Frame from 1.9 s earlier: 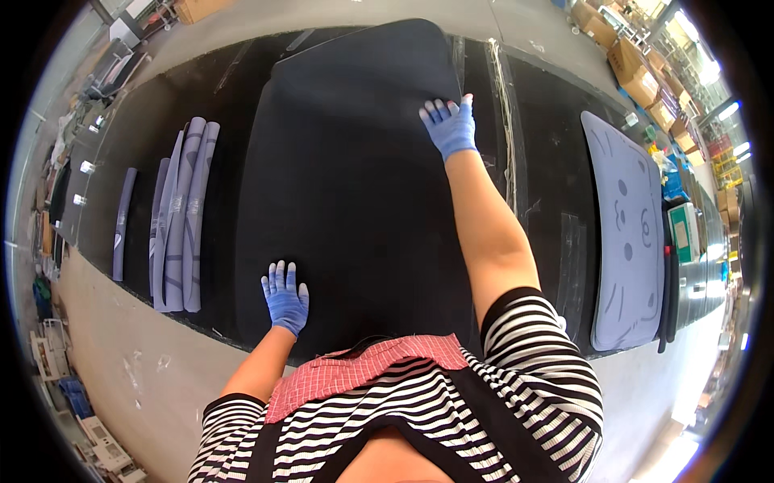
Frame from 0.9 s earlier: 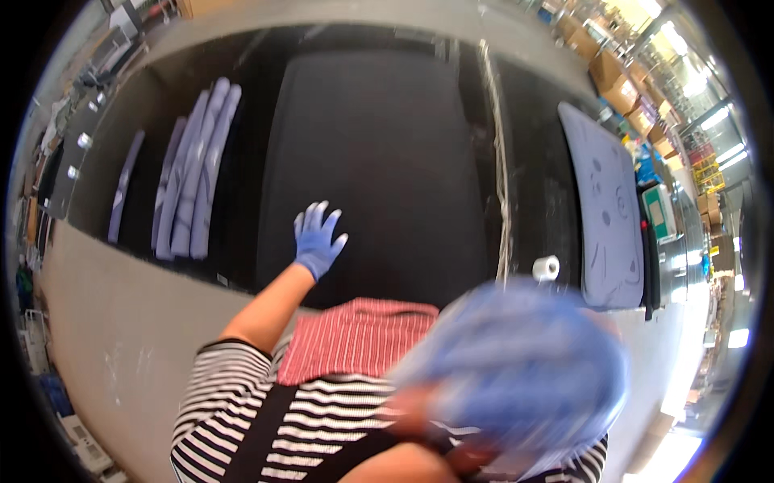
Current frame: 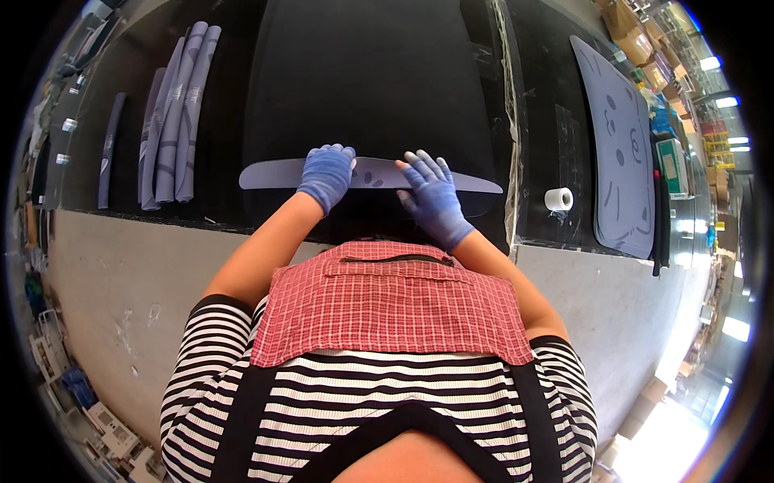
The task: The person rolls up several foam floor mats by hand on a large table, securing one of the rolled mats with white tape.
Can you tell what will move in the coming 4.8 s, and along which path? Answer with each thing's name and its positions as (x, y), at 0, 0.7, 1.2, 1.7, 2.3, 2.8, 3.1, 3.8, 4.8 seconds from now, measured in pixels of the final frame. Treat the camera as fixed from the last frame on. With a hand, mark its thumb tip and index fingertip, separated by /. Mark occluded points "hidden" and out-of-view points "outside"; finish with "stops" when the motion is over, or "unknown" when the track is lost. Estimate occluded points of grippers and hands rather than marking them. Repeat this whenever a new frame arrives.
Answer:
purple foam mat with black backing: (373, 121) (375, 134) (379, 133) (363, 161) (374, 158) (370, 160) (372, 167) (369, 154) (370, 105)
left hand: (353, 163)/(348, 160) (358, 200)/(352, 195) (360, 186)/(349, 185) (302, 192)/(295, 192) (292, 191)/(286, 185) (291, 175)/(288, 173) (302, 182)/(297, 173) (322, 173)/(296, 144) (342, 98)/(334, 78)
right hand: (405, 188)/(403, 162) (398, 200)/(403, 188) (430, 183)/(443, 183) (446, 184)/(460, 187) (451, 185)/(456, 180) (449, 169)/(452, 163) (450, 177)/(452, 168) (431, 164)/(449, 134) (398, 80)/(409, 66)

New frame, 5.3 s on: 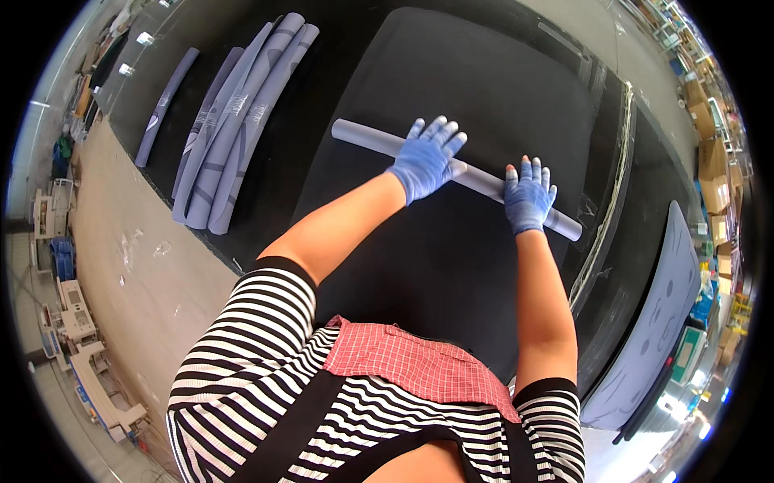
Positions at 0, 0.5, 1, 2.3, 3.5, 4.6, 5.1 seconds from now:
purple foam mat with black backing: (466, 174) (473, 158) (461, 179) (438, 231) (424, 193) (468, 177) (499, 144)
left hand: (463, 171)/(460, 137) (458, 168)/(463, 135) (446, 179)/(453, 154) (416, 238)/(426, 208) (354, 157)/(334, 139) (451, 210)/(456, 168) (469, 147)/(478, 120)
right hand: (510, 169)/(528, 157) (504, 178)/(518, 162) (498, 197)/(523, 180) (484, 250)/(511, 228) (369, 149)/(376, 145) (506, 159)/(526, 150) (527, 183)/(544, 160)

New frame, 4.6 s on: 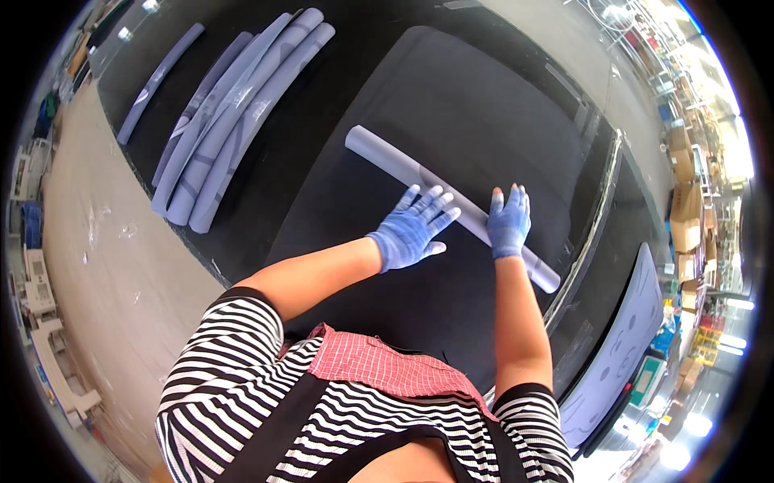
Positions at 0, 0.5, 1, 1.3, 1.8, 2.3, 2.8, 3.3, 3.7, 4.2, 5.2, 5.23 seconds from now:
purple foam mat with black backing: (460, 206) (501, 180) (435, 323) (430, 320) (425, 312) (422, 323) (437, 315) (438, 297) (460, 256) (483, 208) (453, 218) (453, 216)
white tape roll: (532, 404) (532, 404) (532, 404) (525, 392) (505, 331) (472, 310) (463, 283) (467, 283) (476, 240) (506, 195) (452, 245) (454, 257)
left hand: (441, 237)/(451, 198) (464, 177)/(475, 152) (382, 315)/(402, 283) (408, 304)/(417, 271) (420, 277)/(422, 260) (438, 280)/(436, 277) (408, 302)/(422, 274) (417, 299)/(439, 239) (436, 272)/(449, 223) (457, 226)/(472, 176) (429, 233)/(441, 187) (427, 224)/(441, 181)
right hand: (497, 194)/(516, 187) (513, 217)/(531, 198) (487, 345)/(502, 331) (530, 393)/(533, 387) (492, 315)/(493, 304) (465, 293)/(469, 280) (453, 272)/(463, 258) (451, 269)/(461, 251) (457, 231)/(470, 215) (487, 190)/(493, 176) (438, 234)/(447, 214) (431, 246)/(443, 223)

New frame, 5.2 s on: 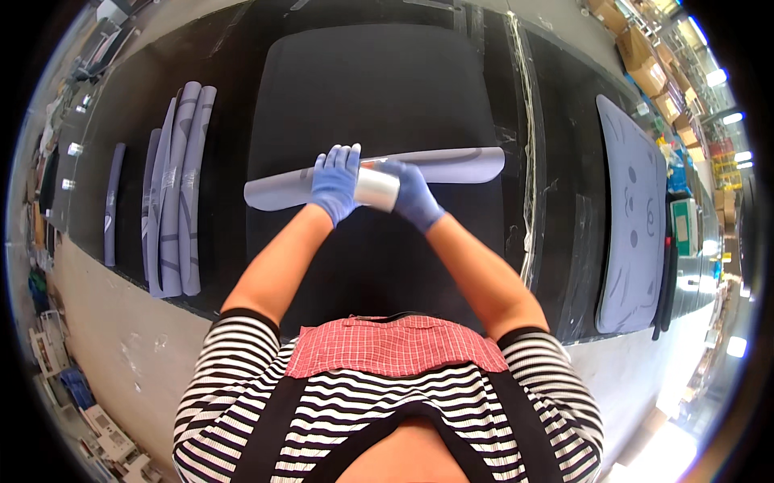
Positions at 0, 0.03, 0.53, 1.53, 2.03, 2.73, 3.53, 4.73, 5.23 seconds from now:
purple foam mat with black backing: (375, 168) (377, 167) (379, 227) (333, 151) (209, 160) (207, 185) stops
purple foam mat with black backing: (375, 139) (375, 139) (375, 139) (375, 139) (375, 139) (389, 247) (385, 263) (378, 284) (378, 295)
white tape roll: (376, 190) (382, 198) (391, 245) (444, 246) (554, 284) (559, 292) stops
left hand: (374, 194)/(361, 150) (369, 187)/(359, 146) (375, 245)/(359, 210) (349, 160)/(337, 136) (210, 203)/(201, 175) (368, 331)/(366, 313) (373, 311)/(369, 299) (314, 286)/(307, 282) (314, 297)/(309, 290)
right hand: (373, 189)/(372, 169) (371, 202)/(371, 178) (393, 235)/(383, 228) (447, 241)/(446, 231) (562, 280)/(553, 288) (504, 294)/(503, 300) (410, 309)/(412, 299) (463, 288)/(477, 284) (468, 300)/(474, 293)

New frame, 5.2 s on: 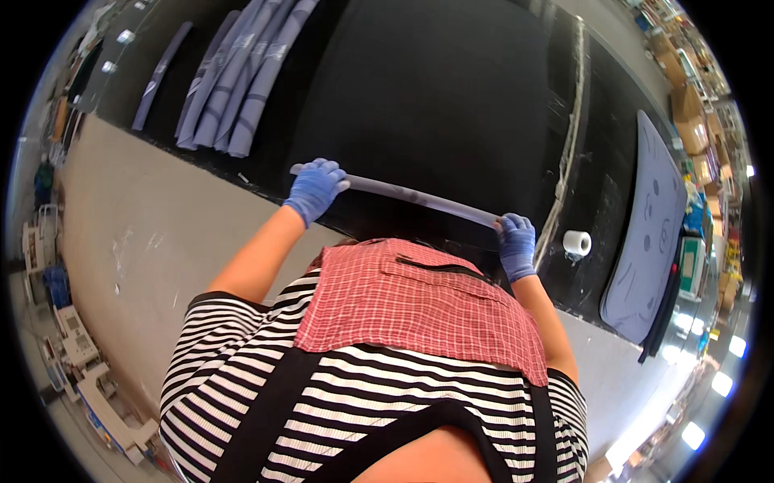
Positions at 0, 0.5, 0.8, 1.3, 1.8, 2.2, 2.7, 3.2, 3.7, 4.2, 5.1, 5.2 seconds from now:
purple foam mat with black backing: (421, 175) (424, 170) (423, 170) (415, 178) (418, 147) (413, 158) (428, 131) (433, 101) (441, 71) (448, 79) (451, 79) (446, 72)
left hand: (345, 185)/(341, 178) (346, 167)/(343, 158) (349, 158)/(346, 147) (354, 184)/(340, 148) (379, 112)/(362, 87) (367, 128)/(354, 97) (424, 87)/(417, 63) (425, 56)/(415, 39) (446, 36)/(437, 27) (425, 67)/(423, 49) (450, 62)/(448, 39) (446, 69)/(447, 37)
right hand: (493, 227)/(500, 220) (496, 208)/(500, 202) (497, 201)/(502, 194) (469, 215)/(495, 192) (487, 135)/(504, 120) (482, 146)/(498, 129) (476, 123)/(489, 109) (471, 92)/(481, 78) (474, 83)/(484, 57) (487, 88)/(497, 70) (488, 55)/(503, 50) (486, 41)/(498, 42)

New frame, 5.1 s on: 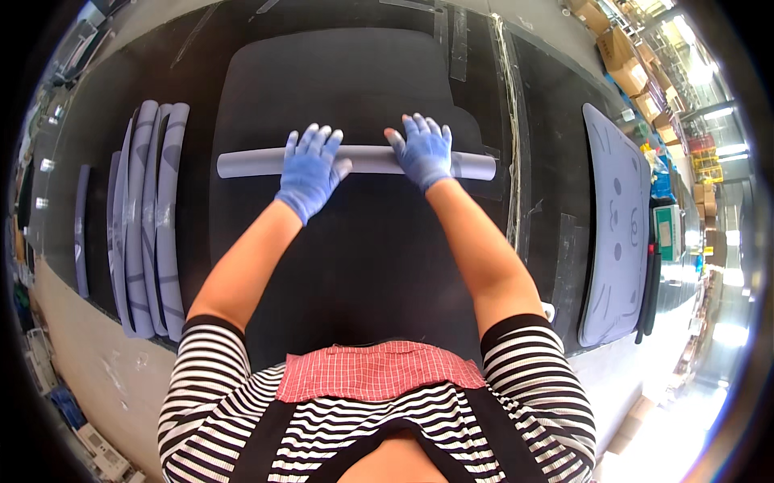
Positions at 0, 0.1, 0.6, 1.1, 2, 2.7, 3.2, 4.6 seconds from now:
purple foam mat with black backing: (359, 159) (351, 150) (361, 187) (373, 301) (359, 305) (364, 292) (352, 221) (356, 288)
white tape roll: (548, 312) (548, 312) (548, 312) (548, 312) (382, 293) (369, 272) (344, 215) (384, 355)
left hand: (347, 164)/(337, 132) (346, 173)/(335, 131) (350, 206)/(338, 178) (357, 321)/(345, 289) (363, 288)/(356, 277) (348, 323)/(338, 284) (329, 241)/(320, 191) (357, 308)/(345, 280)
right hand: (391, 133)/(409, 114) (385, 111)/(402, 102) (411, 202)/(412, 170) (545, 303)/(546, 294) (374, 272)/(378, 254) (362, 259)/(364, 236) (342, 206)/(336, 188) (390, 320)/(374, 319)

